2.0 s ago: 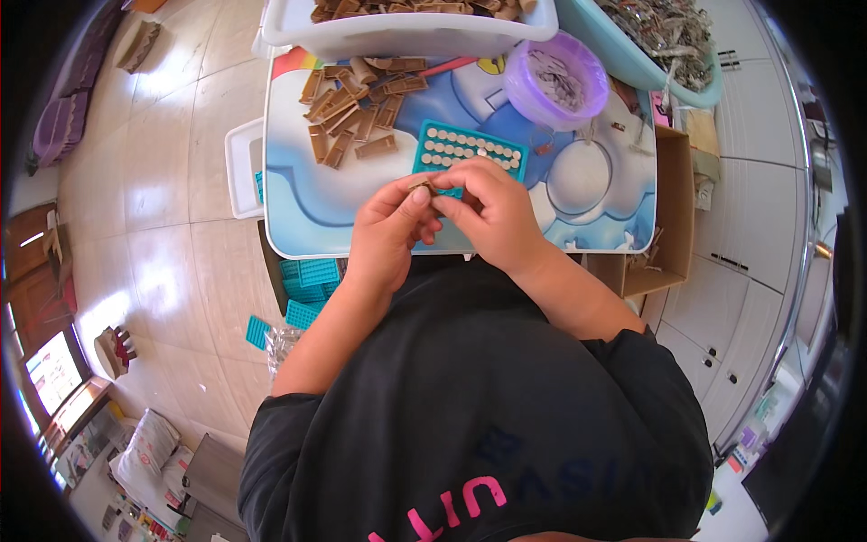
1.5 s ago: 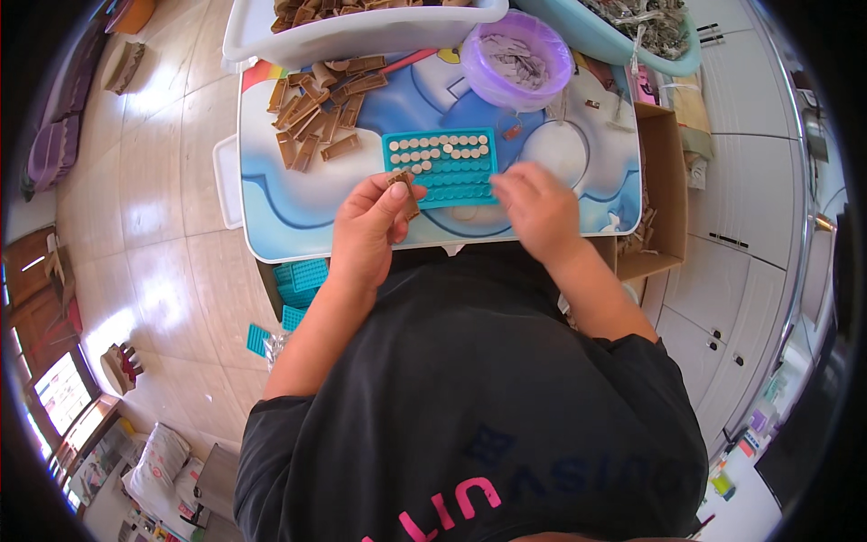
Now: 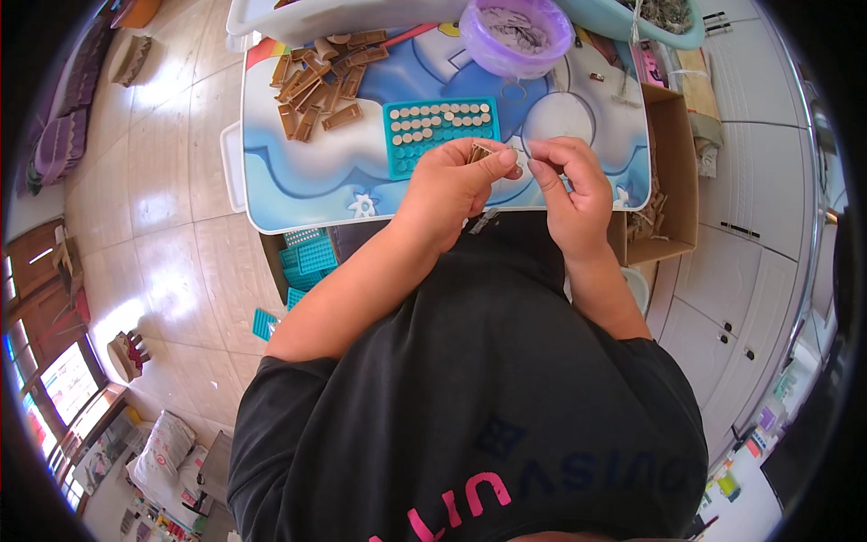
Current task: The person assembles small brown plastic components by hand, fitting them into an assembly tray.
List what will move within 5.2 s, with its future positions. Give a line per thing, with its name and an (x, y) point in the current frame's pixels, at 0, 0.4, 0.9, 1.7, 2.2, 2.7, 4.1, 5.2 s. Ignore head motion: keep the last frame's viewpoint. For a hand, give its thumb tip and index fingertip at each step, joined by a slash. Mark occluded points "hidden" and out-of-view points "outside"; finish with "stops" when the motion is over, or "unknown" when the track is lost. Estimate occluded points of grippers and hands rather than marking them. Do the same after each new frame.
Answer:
brown plastic half-shell: (478, 154) (461, 177) (463, 182) (447, 164) (433, 162) (431, 159) (406, 180) (405, 172)
bundled wire light string with switch: (482, 221) (461, 239) (444, 252) (452, 237) (467, 234) (452, 231) (423, 225) (409, 228)
left hand: (506, 149)/(508, 156) (464, 146)/(492, 160) (445, 154)/(474, 149) (438, 147)/(456, 142) (414, 140)/(431, 134) (416, 140)/(432, 134) (389, 160)/(409, 149) (387, 156)/(404, 151)
right hand: (536, 157)/(538, 138) (514, 169)/(517, 164) (478, 165)/(484, 158) (458, 193)/(478, 157) (456, 197)/(460, 180) (451, 201)/(440, 186) (442, 133)/(438, 123) (416, 149)/(420, 139)

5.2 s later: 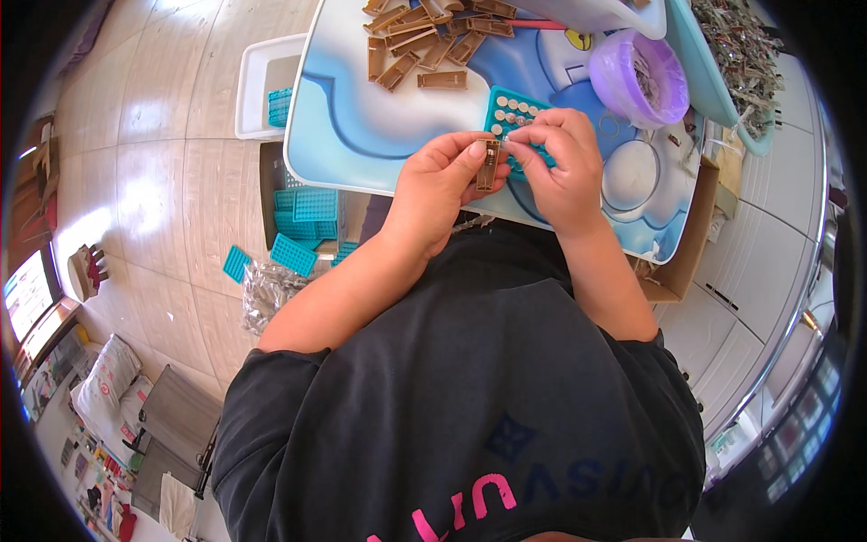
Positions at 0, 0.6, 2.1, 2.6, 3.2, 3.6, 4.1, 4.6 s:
brown plastic half-shell: (488, 164) (488, 166) (459, 160) (513, 187) (529, 197) (524, 191) (536, 186) (565, 205)
brown plastic half-shell cover: (442, 80) (442, 80) (444, 74) (599, 201) (607, 189) (542, 200) (544, 187) (570, 203)
bundled wire light string with switch: (474, 224) (476, 223) (468, 220) (503, 244) (518, 246) (508, 238) hidden hidden
left hand: (477, 141)/(492, 140) (479, 143)/(493, 141) (453, 133)/(468, 134) (516, 156)/(527, 156) (535, 170)/(543, 168) (522, 155)/(545, 165) (545, 200)/(546, 164) (548, 219)/(546, 197)
right hand: (512, 146)/(523, 140) (527, 139)/(530, 124) (469, 82)/(466, 67) (613, 187)/(603, 184) (586, 210)/(613, 170) (527, 227)/(553, 173) (527, 219)/(550, 165) (579, 214)/(581, 186)

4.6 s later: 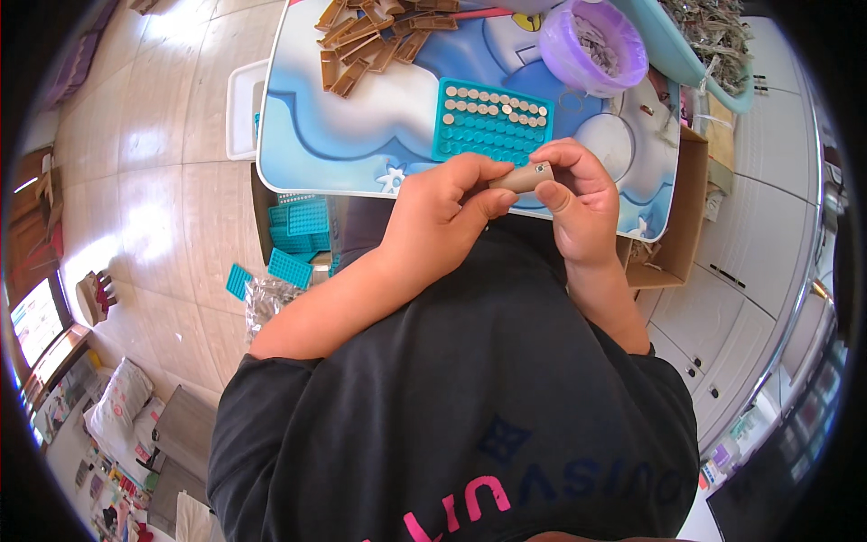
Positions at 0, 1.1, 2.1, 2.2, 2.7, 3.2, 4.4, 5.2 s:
brown plastic half-shell: (522, 182) (491, 177) (497, 183) (495, 181) (495, 176) (496, 177) (504, 210) hidden
brown plastic half-shell cover: (523, 178) (494, 176) (500, 184) (498, 179) (498, 176) (499, 175) (504, 208) hidden
brown plastic half-shell: (348, 77) (348, 77) (348, 77) (348, 77) (348, 77) (348, 77) (348, 77) (460, 217)
bundled wire light string with switch: hidden (462, 234) (473, 243) (480, 239) (479, 246) (480, 243) (451, 247) hidden
left hand: (506, 199)/(504, 178) (490, 149)/(509, 144) (494, 154)/(513, 153) (487, 151)/(509, 150) (486, 146)/(512, 153) (484, 148)/(512, 151) (491, 169)/(497, 179) (396, 144)/(407, 143)
right hand: (534, 188)/(535, 160) (609, 40)/(604, 30) (627, 49)/(626, 46) (600, 83)/(594, 82) (525, 164)/(531, 156) (522, 169)/(528, 162) (525, 210)/(522, 179) (703, 202)/(705, 198)

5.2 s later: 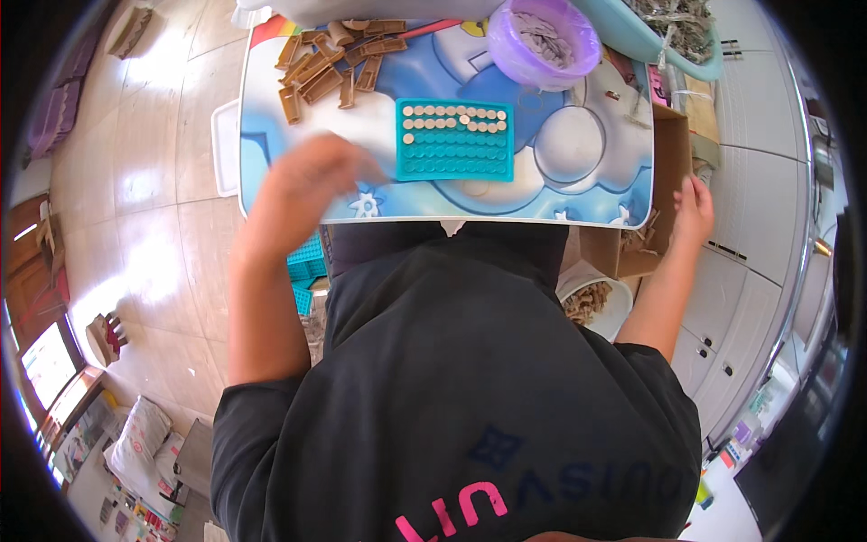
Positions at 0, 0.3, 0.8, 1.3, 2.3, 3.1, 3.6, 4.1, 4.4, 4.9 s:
brown plastic half-shell: (429, 235) (474, 281) (468, 227) (461, 235) (445, 252) hidden hidden (451, 186) (455, 190) (459, 188)
bundled wire light string with switch: hidden hidden (578, 142) (470, 258) (472, 295) (483, 246) (482, 245) (472, 256) (476, 249) (462, 251)
left hand: (358, 172)/(368, 169) (474, 308)/(494, 287) (494, 179)/(519, 200) (471, 178)/(493, 195) (473, 222)/(465, 260) (469, 190)/(482, 218) (479, 190)/(495, 205) (438, 151)/(467, 142) (444, 152)/(471, 143) (451, 154)/(477, 145)
right hand: (686, 178)/(688, 174) (584, 105)/(595, 99) (614, 177)/(611, 166) (507, 261)/(502, 252) (495, 218)/(484, 206) (487, 199)/(492, 192) (502, 180)/(507, 175) (481, 165)/(488, 158) (473, 167)/(480, 158) (476, 166)/(477, 157)

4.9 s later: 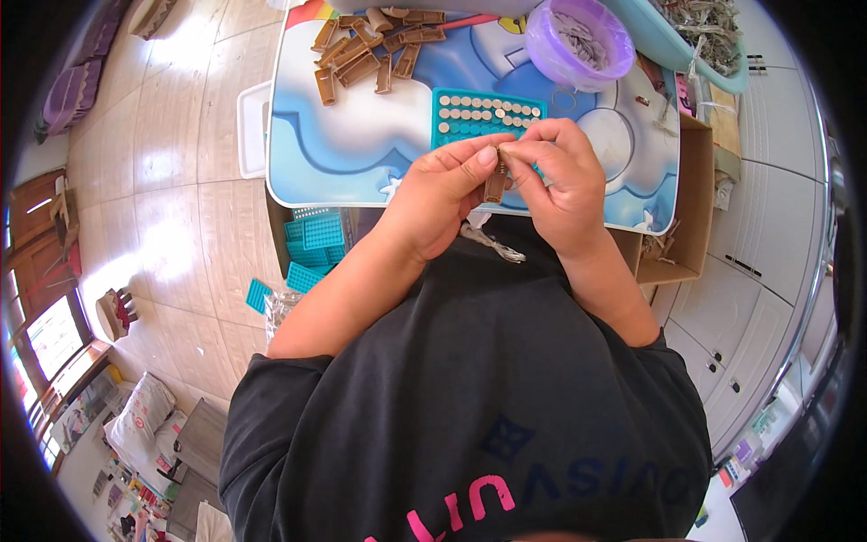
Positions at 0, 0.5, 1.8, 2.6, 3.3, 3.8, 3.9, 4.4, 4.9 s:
brown plastic half-shell: (494, 179) (480, 154) (452, 157) stops
bundled wire light string with switch: (492, 243) (476, 217) (481, 201) hidden hidden hidden hidden hidden hidden
silver button battery: hidden hidden hidden hidden hidden (477, 122) (468, 124) (449, 137) (452, 141)
left hand: (487, 145)/(512, 138) (474, 134)/(477, 127) (442, 141)/(453, 131) stops
right hand: (511, 159)/(513, 149) (486, 190)/(507, 180) (490, 150)/(488, 131) (498, 125)/(502, 117) (465, 147)/(471, 137) (486, 126)/(491, 118) (476, 129)/(484, 120) (460, 139)/(470, 132) (482, 117)/(480, 105)

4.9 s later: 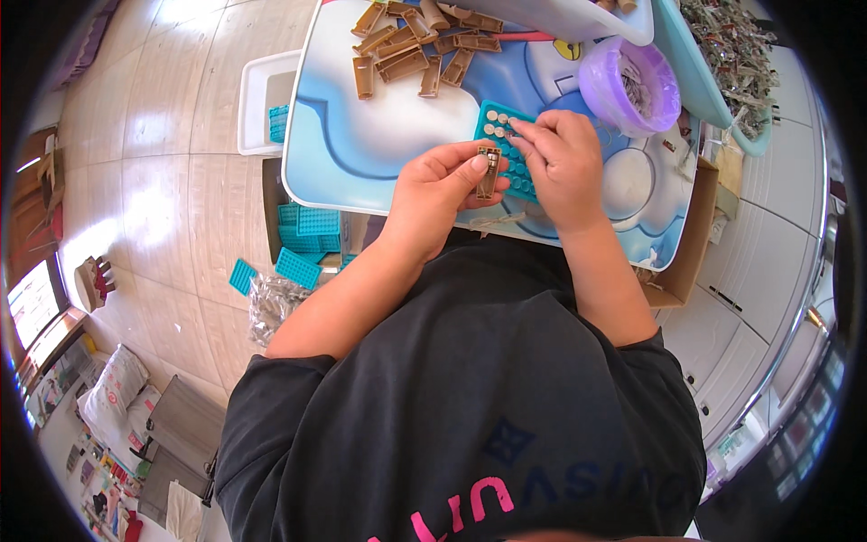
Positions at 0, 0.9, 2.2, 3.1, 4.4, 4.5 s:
brown plastic half-shell: (488, 173) (479, 174) (518, 208) (517, 208) (552, 205) (550, 200)
brown plastic half-shell cover: (431, 77) (431, 77) (593, 206) (540, 214) (557, 202) (553, 198)
bundled wire light string with switch: hidden hidden (536, 264) (515, 256) (544, 255) (539, 254)
left hand: (481, 157)/(495, 146) (479, 152)/(493, 146) (524, 178)/(537, 181) (520, 177)/(542, 179) (546, 212)/(544, 199) (541, 206)/(540, 194)
right hand: (523, 139)/(525, 128) (494, 160)/(504, 153) (606, 200)/(613, 182) (531, 240)/(560, 181) (579, 205)/(573, 189) (574, 200)/(568, 184)

